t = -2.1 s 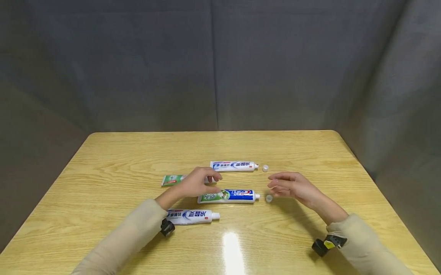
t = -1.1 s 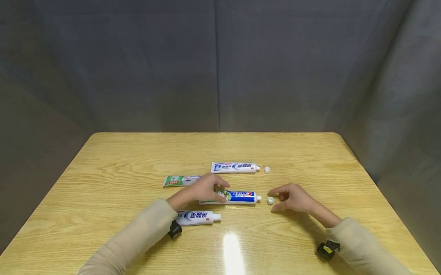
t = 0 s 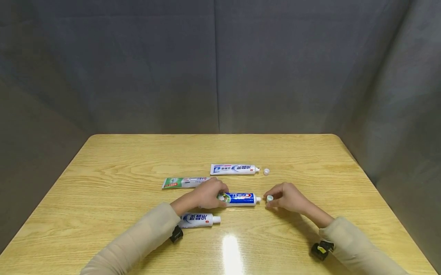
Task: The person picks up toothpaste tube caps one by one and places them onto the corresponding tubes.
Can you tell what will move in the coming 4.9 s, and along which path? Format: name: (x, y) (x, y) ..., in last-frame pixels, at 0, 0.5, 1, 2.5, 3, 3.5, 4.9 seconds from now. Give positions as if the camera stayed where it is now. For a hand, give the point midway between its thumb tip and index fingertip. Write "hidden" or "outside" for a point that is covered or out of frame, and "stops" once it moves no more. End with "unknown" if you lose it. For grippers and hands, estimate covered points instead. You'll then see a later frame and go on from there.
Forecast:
blue and green Crest toothpaste tube: (230, 199) (228, 197) (228, 194) (230, 190) (230, 191) (229, 187) (230, 187)
small white toothpaste cap: (270, 199) (270, 195) (269, 193) (263, 191) (262, 192) (264, 187) (263, 187)
left hand: (229, 196) (227, 194) (228, 190) (230, 186) stops
right hand: (264, 197) (265, 194) (266, 192) (261, 190) (262, 191) (263, 187) (262, 185)

